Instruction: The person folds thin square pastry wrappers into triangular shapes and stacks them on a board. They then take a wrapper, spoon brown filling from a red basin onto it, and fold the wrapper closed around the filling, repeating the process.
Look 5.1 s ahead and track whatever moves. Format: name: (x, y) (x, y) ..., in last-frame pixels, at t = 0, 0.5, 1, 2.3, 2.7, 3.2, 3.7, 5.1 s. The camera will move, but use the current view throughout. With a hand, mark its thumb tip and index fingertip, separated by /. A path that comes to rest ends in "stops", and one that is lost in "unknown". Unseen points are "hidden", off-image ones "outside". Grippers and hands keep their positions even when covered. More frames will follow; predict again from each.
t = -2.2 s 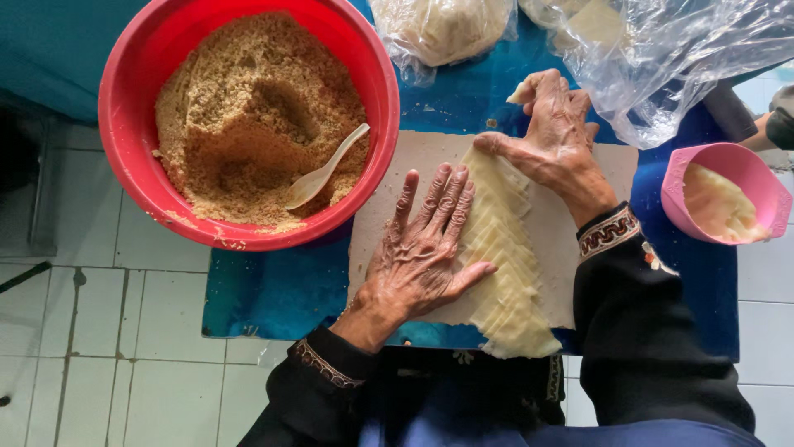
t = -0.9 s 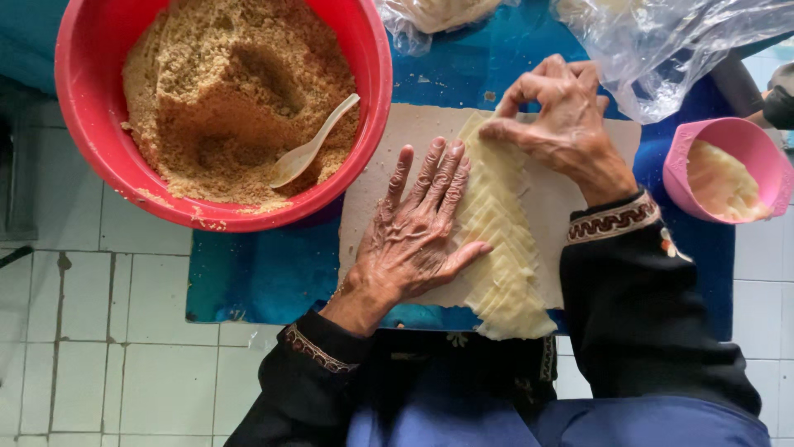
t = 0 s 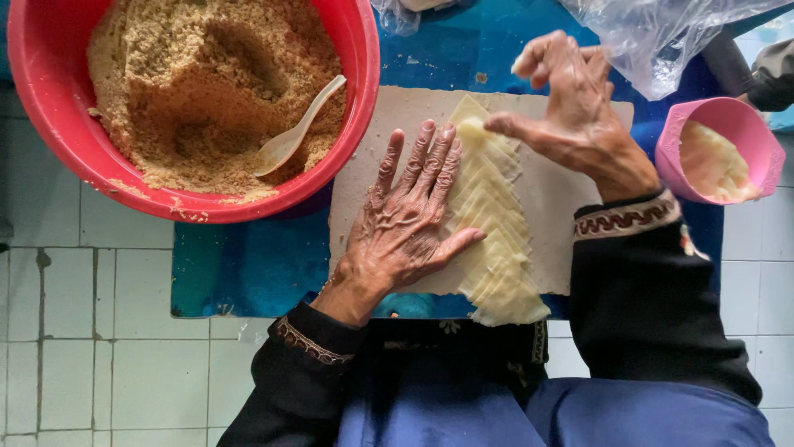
left hand: (482, 233)/(455, 139) (486, 229)/(458, 135) (484, 229)/(456, 136) (490, 324)/(480, 160) (496, 325)/(490, 162) (501, 319)/(489, 159) (499, 315)/(485, 158) (502, 304)/(477, 148)
right hand: (484, 134)/(523, 71) (478, 157)/(514, 86) (492, 103)/(524, 47) (517, 284)/(532, 214) (530, 276)/(544, 211) (500, 283)/(519, 219) (488, 221)/(517, 147) (493, 240)/(520, 151)

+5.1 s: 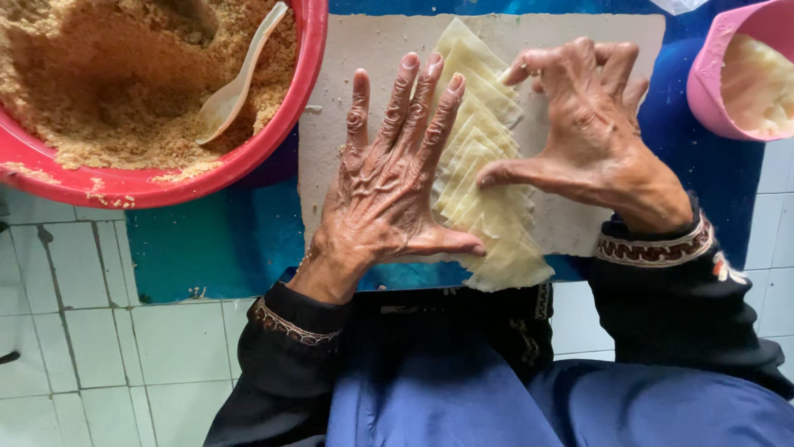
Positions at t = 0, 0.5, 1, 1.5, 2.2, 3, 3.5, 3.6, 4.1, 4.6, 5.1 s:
left hand: (491, 264)/(455, 80) (490, 260)/(448, 76) (493, 212)/(433, 62) (474, 178)/(430, 58) (475, 177)/(440, 67) (474, 175)/(435, 57) (473, 176)/(434, 61) (473, 177)/(430, 59) (474, 177)/(427, 47) (473, 177)/(429, 45) (482, 195)/(435, 48)
right hand: (482, 191)/(510, 79) (489, 90)/outside (489, 136)/(529, 49) (459, 60)/outside (522, 41)/(494, 27) (501, 61)/(469, 42) (504, 47)/(494, 37) (475, 61)/(484, 33) (476, 12)/outside (445, 74)/outside (485, 177)/(506, 72)

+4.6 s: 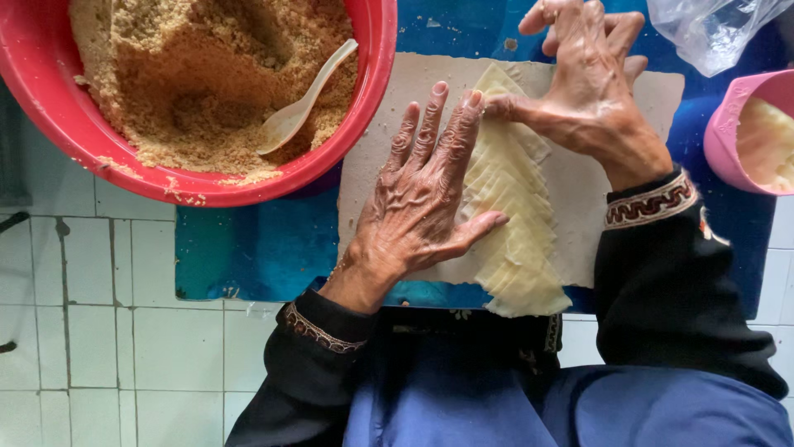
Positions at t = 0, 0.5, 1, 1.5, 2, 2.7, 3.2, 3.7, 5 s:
left hand: (502, 218)/(473, 98) (509, 235)/(479, 101) (519, 280)/(487, 113) (512, 310)/(503, 127) (512, 305)/(504, 125) (513, 295)/(486, 112) (516, 319)/(507, 131) (518, 312)/(509, 130) (512, 294)/(487, 110)
right hand: (480, 121)/(529, 28) (512, 218)/(539, 125) (497, 115)/(554, 37) (512, 296)/(548, 204) (506, 233)/(557, 162) (510, 90)/(550, 31) (545, 306)/(565, 217) (561, 255)/(597, 167) unknown

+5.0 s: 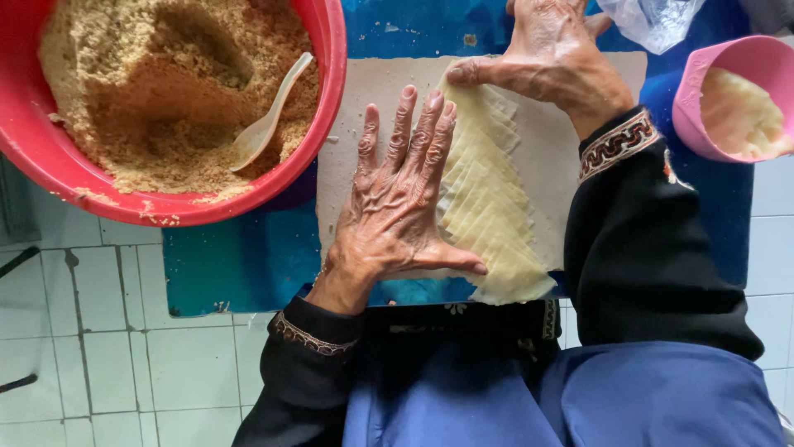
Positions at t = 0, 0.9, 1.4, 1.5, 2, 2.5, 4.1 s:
left hand: (489, 280)/(444, 104) (488, 276)/(440, 101) (489, 270)/(439, 100) (488, 271)/(438, 101) (479, 263)/(436, 101) (510, 235)/(487, 98) (206, 345)/(103, 330)

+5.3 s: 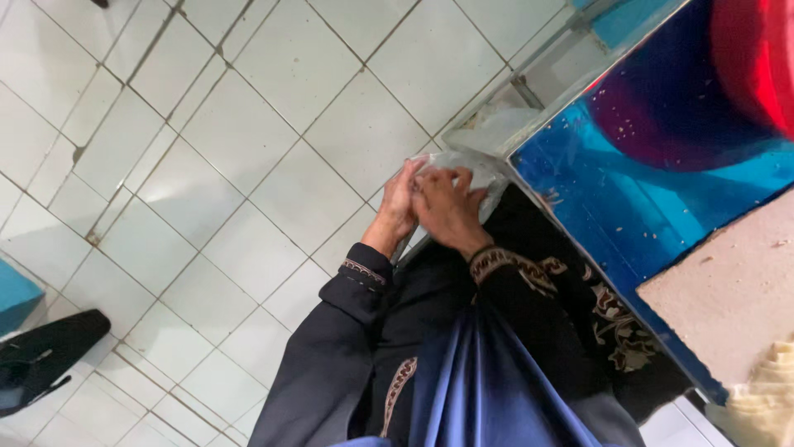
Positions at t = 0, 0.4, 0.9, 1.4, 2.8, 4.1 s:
beige cardboard board: (738, 292) (738, 292) (738, 292) (738, 292) outside outside
fanned stack of pastry wrappers: (769, 397) (769, 397) (769, 397) (769, 397) outside outside
small clear plastic bag: (457, 180) (450, 183) (467, 193) hidden hidden hidden
left hand: (418, 138)/(444, 138) (445, 187)/(457, 161) (464, 190)/(469, 185) (459, 241)/(442, 197) (751, 372)/outside (778, 390)/outside
right hand: (406, 177)/(406, 159) (418, 173)/(427, 177) (437, 196)/(428, 199) outside outside outside

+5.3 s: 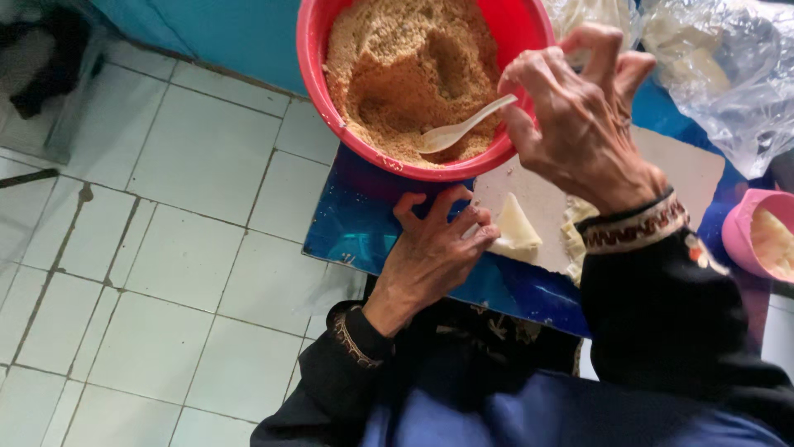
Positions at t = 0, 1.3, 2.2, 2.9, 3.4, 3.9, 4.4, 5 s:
white plastic spoon: (460, 129) (460, 129) (458, 132) (423, 111) (427, 108) (407, 101) (484, 107) (570, 209)
single triangular pastry wrapper: (514, 227) (510, 208) (508, 234) (507, 228) (503, 227) (496, 225) (504, 231) (505, 239)
left hand: (478, 242)/(490, 234) (476, 220)/(476, 179) (486, 251)/(483, 230) (481, 249)/(483, 224) (475, 248)/(479, 217) (475, 250)/(477, 220) (478, 253)/(477, 224) (485, 260)/(482, 223)
right hand: (507, 113)/(517, 101) (536, 229)/(540, 229) (527, 142)/(532, 131) (448, 105)/(449, 100) (449, 89)/(453, 101) (429, 89)/(434, 98) (517, 92)/(513, 99) (626, 209)/(609, 202)

